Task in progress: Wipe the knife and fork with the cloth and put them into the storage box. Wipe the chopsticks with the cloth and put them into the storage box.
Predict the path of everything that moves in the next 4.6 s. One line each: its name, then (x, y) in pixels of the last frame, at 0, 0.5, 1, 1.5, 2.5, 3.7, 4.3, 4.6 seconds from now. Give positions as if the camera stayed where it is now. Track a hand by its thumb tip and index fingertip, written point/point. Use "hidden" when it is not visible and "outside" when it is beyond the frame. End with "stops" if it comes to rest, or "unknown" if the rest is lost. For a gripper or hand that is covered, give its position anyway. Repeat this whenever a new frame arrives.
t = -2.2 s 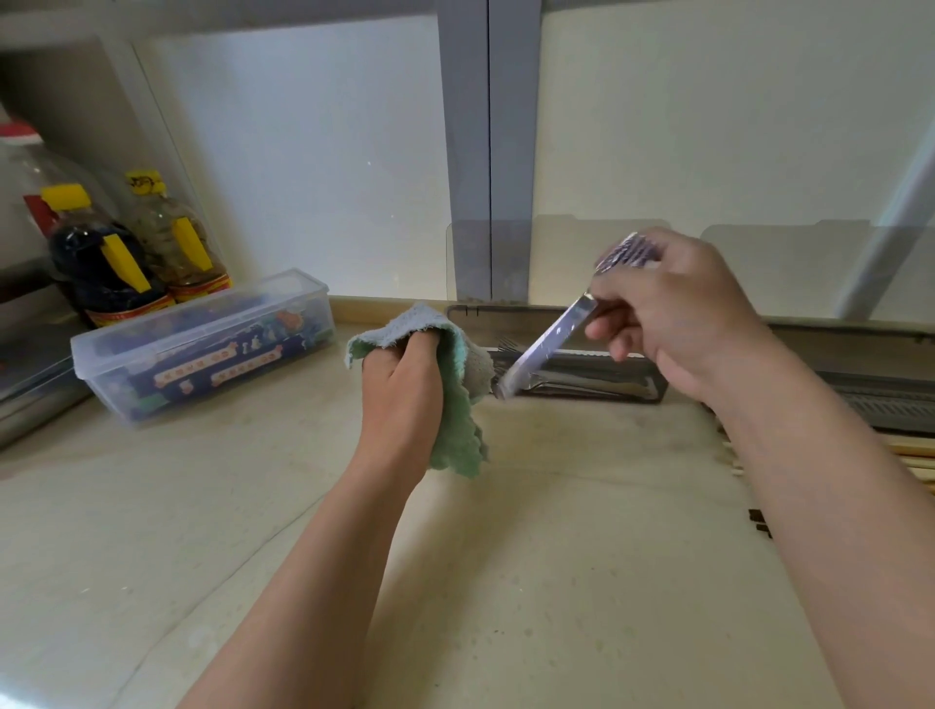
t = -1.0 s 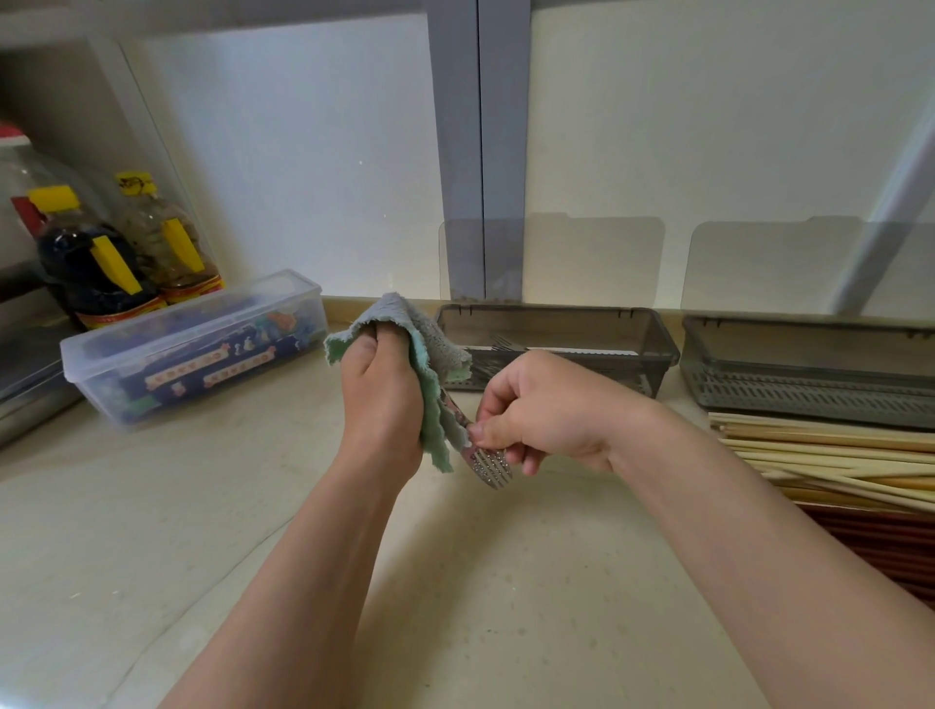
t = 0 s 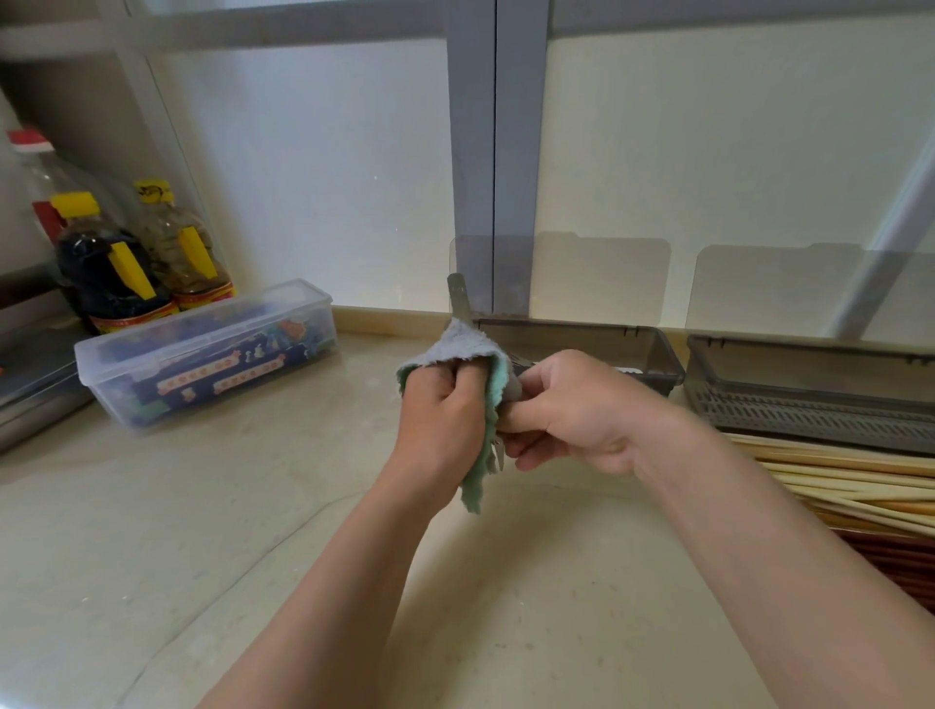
green and grey cloth: (475, 387) (519, 418) (522, 419) (470, 410) (495, 383) (699, 438) (736, 447) (669, 410)
metal fork: (479, 373) (529, 411) (555, 369) (600, 318) hidden hidden hidden hidden
light wooden chopstick: hidden hidden hidden hidden hidden hidden (842, 447) (821, 450)
left hand: (473, 355)/(486, 393) (530, 406)/(530, 453) (534, 403)/(535, 452) (479, 367)/(493, 407) (478, 346)/(525, 350) (721, 421)/(713, 434) (746, 429)/(784, 447) (661, 378)/(700, 410)
right hand: (495, 428)/(492, 429) (548, 333)/(547, 351) (584, 304)/(576, 320) (659, 291)/(660, 293) (623, 339)/(605, 339) (863, 495)/(862, 505) (843, 444)/(825, 444) (845, 453)/(816, 463)

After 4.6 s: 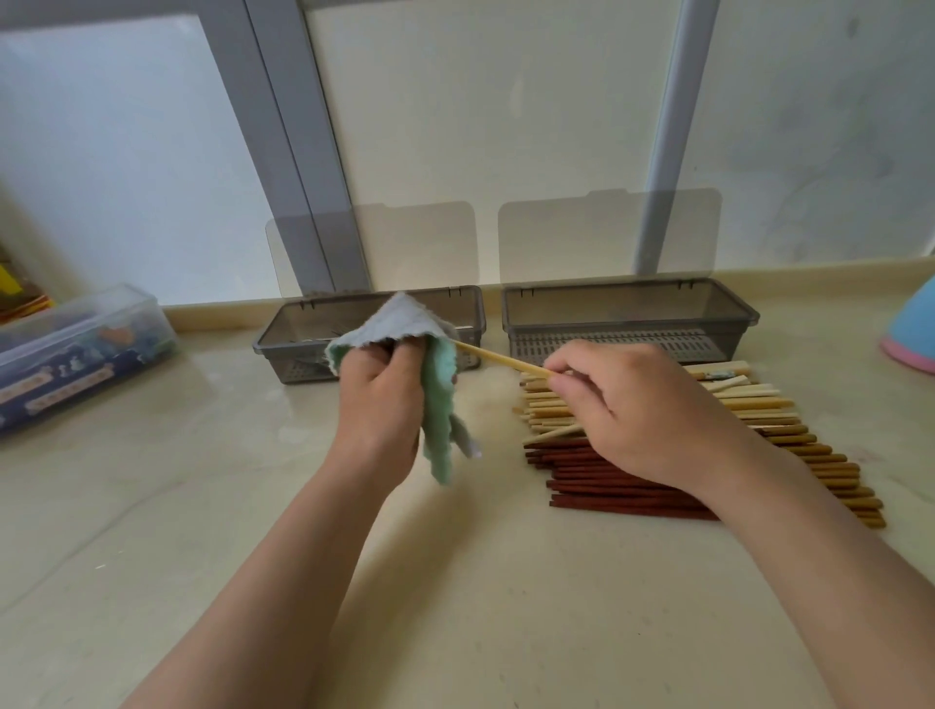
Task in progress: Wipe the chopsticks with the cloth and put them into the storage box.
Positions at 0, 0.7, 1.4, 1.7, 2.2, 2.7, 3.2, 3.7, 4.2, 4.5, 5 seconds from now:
green and grey cloth: (424, 358) (410, 360) (433, 363) (476, 385) (519, 446) (490, 428) (456, 397) (480, 387) (467, 350) (478, 350) (519, 360)
light wooden chopstick: (541, 371) (463, 399) (433, 356) (487, 346) (603, 342) (672, 158) hidden hidden hidden hidden hidden
light wooden chopstick: hidden (611, 404) (611, 404) (611, 404) (611, 404) (611, 404) (611, 404) (652, 418) (659, 361) (601, 398) (598, 408)
left hand: (417, 330)/(446, 354) (383, 324)/(404, 360) (416, 328)/(439, 372) (494, 372)/(494, 429) (553, 424)/(528, 466) (502, 401)/(496, 446) (467, 371)/(463, 414) (481, 353)/(501, 388) (455, 324)/(463, 349) (460, 305)/(498, 321) (502, 321)/(524, 373)
right hand: (551, 371)/(541, 383) (490, 427)/(484, 461) (490, 430)/(498, 473) (531, 369)/(528, 404) (612, 317)/(599, 327) (652, 215)/(633, 204) (641, 295)/(618, 293) (646, 403)/(625, 398) (645, 355)/(626, 369) (580, 400)/(569, 415) (550, 406)/(541, 425)

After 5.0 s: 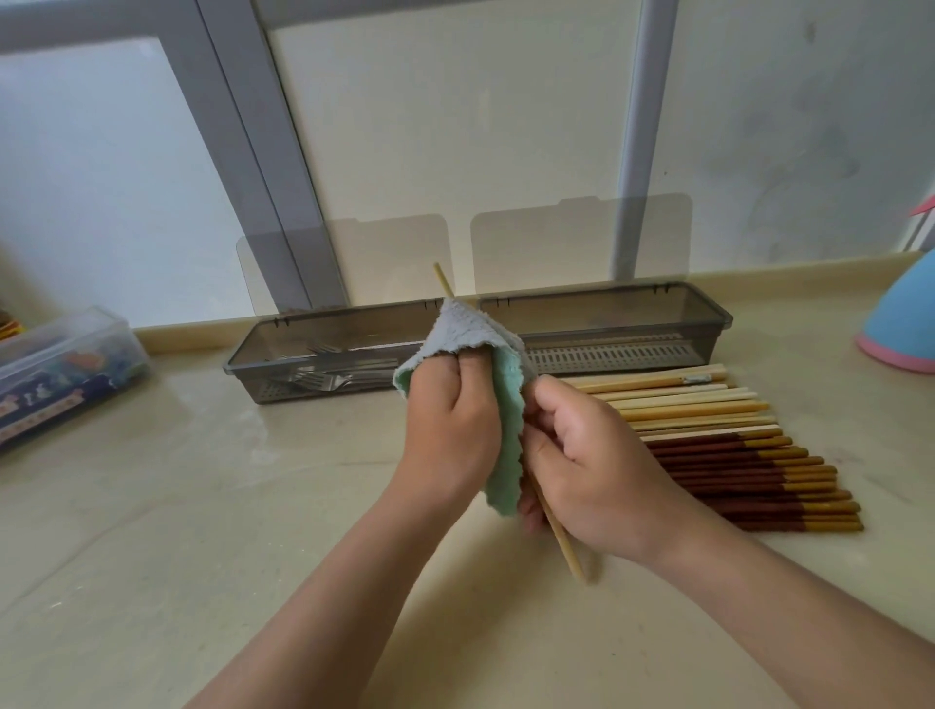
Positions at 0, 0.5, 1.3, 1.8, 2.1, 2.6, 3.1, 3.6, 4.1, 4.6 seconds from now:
green and grey cloth: (485, 373) (485, 380) (515, 436) (519, 452) (491, 430) (471, 417) (466, 405) (462, 387) (454, 388) (428, 380)
light wooden chopstick: (514, 431) (480, 360) (584, 339) (671, 299) (620, 191) hidden hidden hidden hidden hidden
light wooden chopstick: hidden hidden hidden hidden hidden hidden hidden (546, 397) (526, 448) (465, 419)
left hand: (467, 334)/(490, 386) (470, 342)/(500, 384) (530, 412)/(528, 451) (536, 431)/(529, 471) (496, 411)/(511, 464) (480, 385)/(482, 428) (469, 368)/(473, 394) (451, 355)/(470, 367) (431, 342)/(478, 368) (402, 327)/(436, 355)
right hand: (519, 419)/(509, 440) (520, 441)/(521, 463) (567, 368)/(562, 373) (650, 285)/(641, 279) (614, 227)/(599, 221) (622, 301)/(605, 309) (609, 414)/(607, 412) (533, 392)/(524, 397) (493, 431)/(499, 434) (492, 474)/(518, 495)

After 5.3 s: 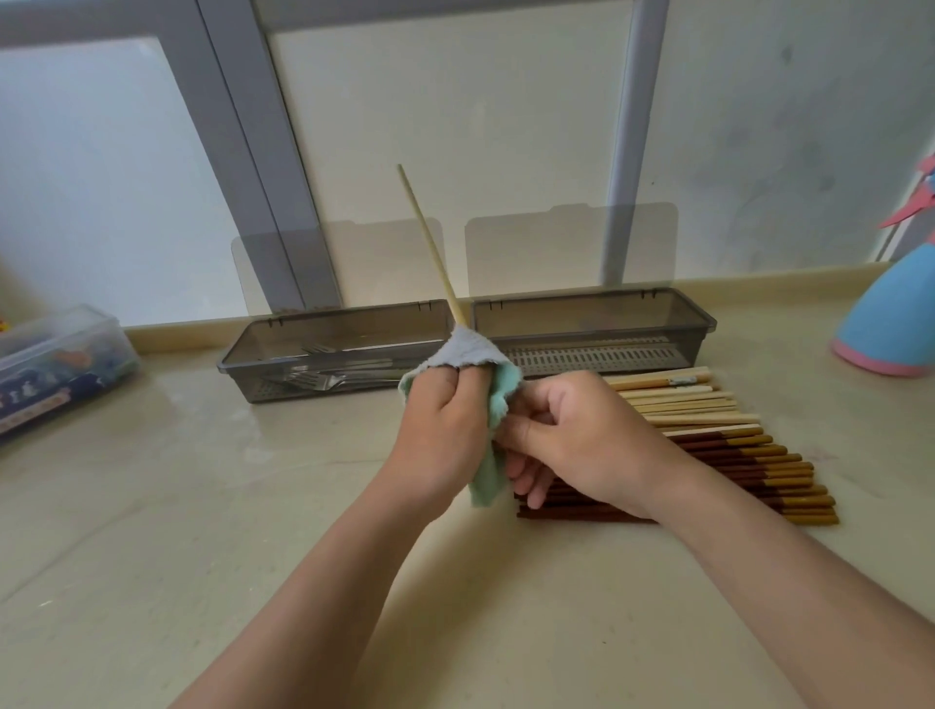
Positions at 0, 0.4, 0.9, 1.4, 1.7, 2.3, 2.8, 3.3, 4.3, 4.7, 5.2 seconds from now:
green and grey cloth: (482, 392) (528, 441) (497, 432) (471, 416) (471, 417) (475, 418) (476, 420) (477, 421) (463, 421) (458, 408) (456, 394)
light wooden chopstick: (454, 307) (566, 333) (599, 220) (555, 252) (559, 252) (576, 303) (540, 336) (537, 332) hidden hidden hidden
light wooden chopstick: hidden hidden hidden hidden hidden hidden hidden hidden (585, 420) (604, 366) (543, 450)
bunch of dark red chopsticks: hidden hidden hidden hidden hidden hidden hidden hidden (666, 513) (666, 513) (662, 564)
left hand: (479, 362)/(490, 417) (544, 417)/(535, 463) (496, 390)/(501, 447) (466, 374)/(476, 425) (468, 376)/(471, 425) (471, 378)/(474, 424) (473, 377)/(474, 424) (475, 380)/(476, 427) (455, 376)/(482, 409) (446, 367)/(489, 392) (429, 337)/(461, 355)
right hand: (496, 417)/(503, 441) (558, 347)/(548, 356) (608, 238)/(593, 228) (559, 255)/(541, 257) (562, 250)/(546, 252) (605, 297)/(587, 309) (562, 331)/(546, 339) (563, 350)/(559, 360) (588, 421)/(578, 416) (597, 357)/(595, 367) (502, 415)/(493, 413)

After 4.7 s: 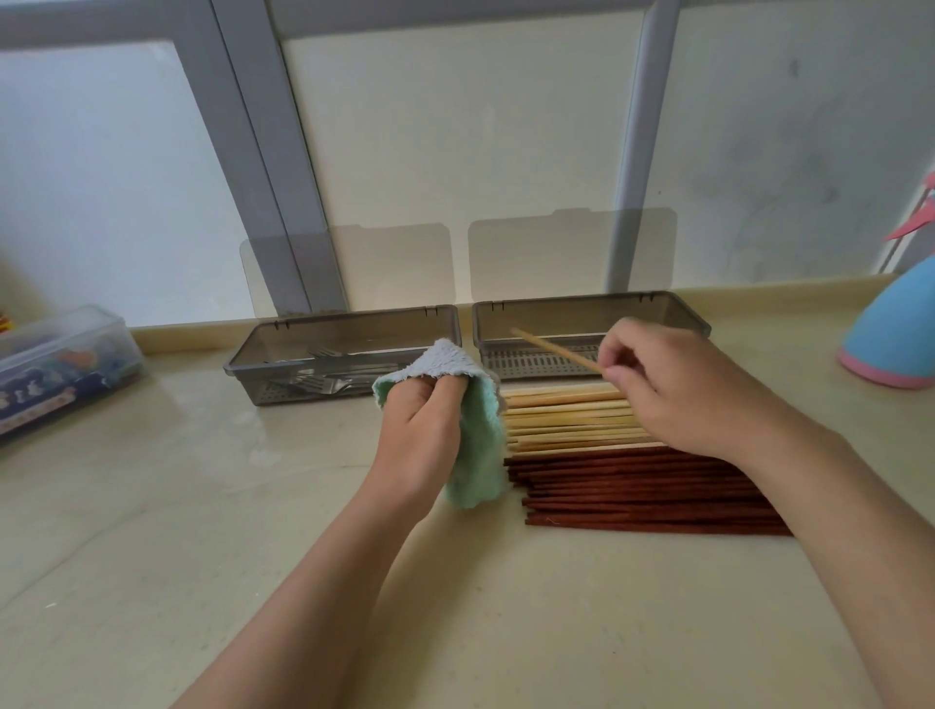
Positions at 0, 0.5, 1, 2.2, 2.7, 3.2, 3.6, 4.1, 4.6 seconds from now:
green and grey cloth: (467, 414) (466, 400) (419, 388) (524, 448) (494, 452) (482, 449) (475, 435) (483, 440) (474, 437)
light wooden chopstick: (614, 373) (553, 457) (491, 461) (568, 348) (714, 195) (563, 336) hidden hidden hidden
bunch of dark red chopsticks: (675, 523) (674, 573) (712, 646) (712, 646) (712, 646) (712, 646) (712, 646) (725, 662) (647, 542)
dark red chopstick: hidden (676, 526) (678, 526) (678, 526) (678, 526) (678, 526) (678, 526) (678, 526) (647, 524)
left hand: (456, 372)/(499, 398) (440, 342)/(472, 360) (373, 340)/(412, 344) (535, 417)/(540, 456) (493, 397)/(494, 439) (482, 388)/(485, 427) (470, 376)/(473, 419) (479, 386)/(485, 424) (471, 382)/(477, 418)
right hand: (606, 364)/(604, 374) (512, 421)/(503, 419) (503, 488)/(522, 504) (553, 366)/(541, 372) (677, 219)/(655, 216) (588, 311)/(566, 299) (589, 463)/(585, 461) (688, 669)/(645, 616) (617, 534)/(576, 509)

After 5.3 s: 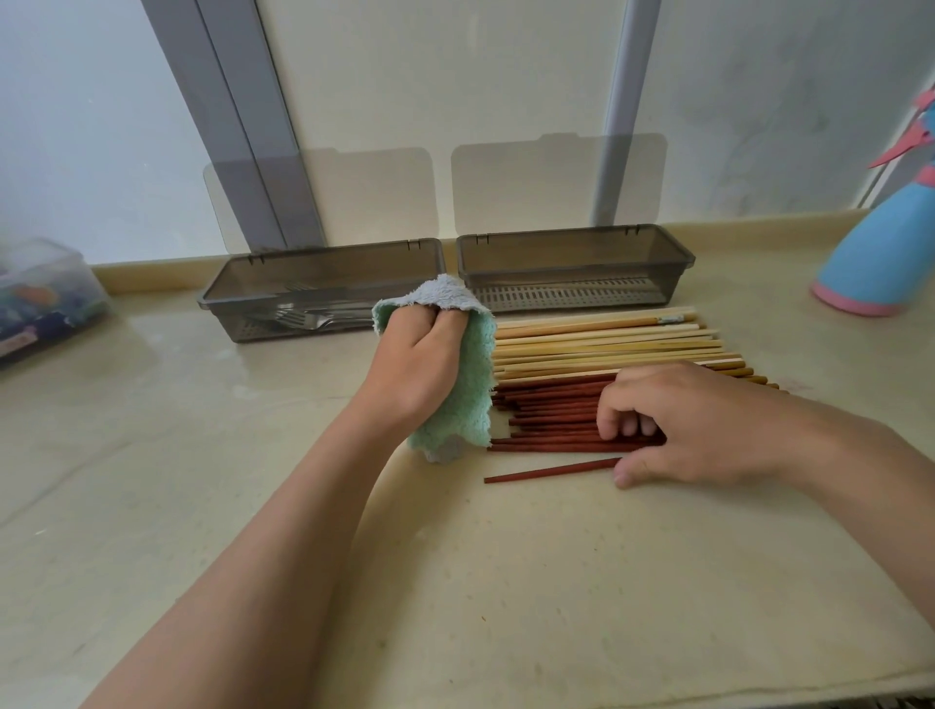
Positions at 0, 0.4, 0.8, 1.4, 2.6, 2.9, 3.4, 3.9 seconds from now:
green and grey cloth: (460, 365) (450, 359) (447, 354) (444, 320) (406, 308) (444, 320) (504, 383) (471, 374)
light wooden chopstick: hidden hidden hidden (530, 272) (436, 316) (412, 255) (559, 272) (659, 116)
left hand: (457, 307)/(463, 345) (441, 299)/(448, 342) (437, 293)/(445, 335) (434, 279)/(464, 301) (367, 257)/(414, 274) (428, 269)/(467, 309) (526, 341)/(508, 385) (484, 316)/(493, 364)
right hand: (604, 485)/(605, 446) (569, 315)/(555, 322) (574, 315)/(559, 331) (524, 268)/(509, 270) (479, 350)/(486, 381) (497, 317)/(490, 344) (561, 252)/(541, 262) (621, 138)/(622, 125)

